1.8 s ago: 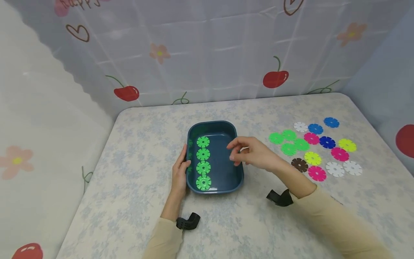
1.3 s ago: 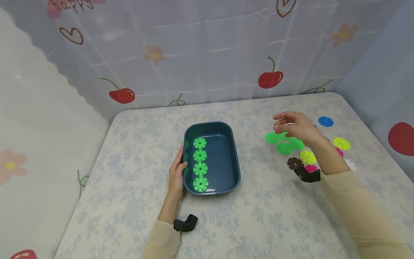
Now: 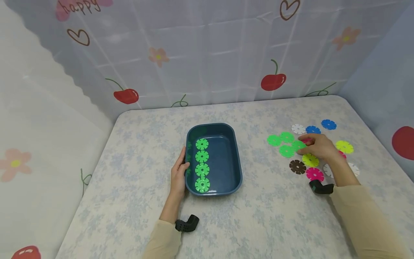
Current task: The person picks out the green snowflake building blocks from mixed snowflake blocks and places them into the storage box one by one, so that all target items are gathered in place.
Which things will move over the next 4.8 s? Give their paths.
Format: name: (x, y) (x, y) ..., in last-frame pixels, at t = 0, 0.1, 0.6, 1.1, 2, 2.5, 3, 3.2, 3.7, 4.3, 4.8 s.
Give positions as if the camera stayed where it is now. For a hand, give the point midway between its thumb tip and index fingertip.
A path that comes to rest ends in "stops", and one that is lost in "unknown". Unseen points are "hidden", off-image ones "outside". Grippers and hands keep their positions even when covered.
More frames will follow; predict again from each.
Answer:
green snowflake block: (299, 145) (299, 145) (300, 145) (302, 146) (270, 131) (228, 147) (215, 167) (216, 172) (218, 179) (220, 182) (220, 183)
right hand: (300, 145) (299, 146) (302, 145) (306, 142) (276, 128) (232, 141) (217, 162) (217, 167) (218, 174) (219, 177) (219, 179)

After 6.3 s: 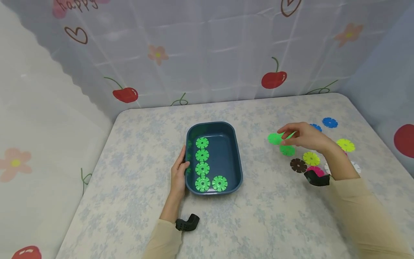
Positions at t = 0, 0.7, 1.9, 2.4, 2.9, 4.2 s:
green snowflake block: (287, 150) (287, 150) (288, 148) (288, 148) (282, 140) (213, 157)
right hand: (280, 139) (291, 145) (290, 149) (291, 146) (287, 138) (214, 152)

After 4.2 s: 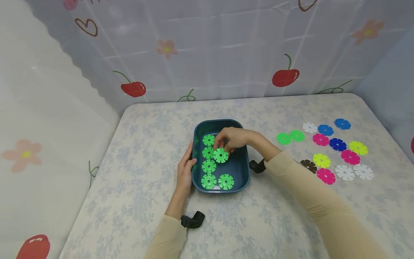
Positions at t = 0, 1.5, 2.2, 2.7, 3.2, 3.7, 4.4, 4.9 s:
green snowflake block: (221, 155) (224, 165) stops
right hand: (222, 150) (224, 161) (220, 155) (245, 133) (291, 123) (301, 130) (298, 136) (303, 134)

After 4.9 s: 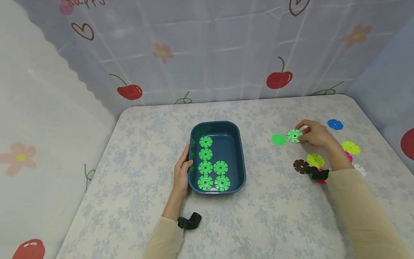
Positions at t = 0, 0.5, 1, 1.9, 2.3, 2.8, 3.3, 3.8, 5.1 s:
green snowflake block: (294, 135) (290, 130) (254, 122) (215, 145) (217, 148) (219, 151) (220, 152) stops
right hand: (297, 135) (294, 126) (257, 117) (216, 140) (216, 144) (219, 147) (221, 147) (222, 148) (235, 132)

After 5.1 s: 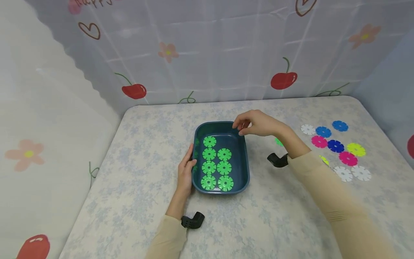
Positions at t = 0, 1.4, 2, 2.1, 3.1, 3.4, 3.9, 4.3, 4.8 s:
green snowflake block: (280, 142) (280, 142) (284, 139) (284, 139) (276, 126) (266, 119) (239, 121) (226, 131) (223, 137)
right hand: (239, 132) (283, 138) (284, 139) (285, 139) (281, 123) (271, 116) (242, 115) (228, 126) (225, 131)

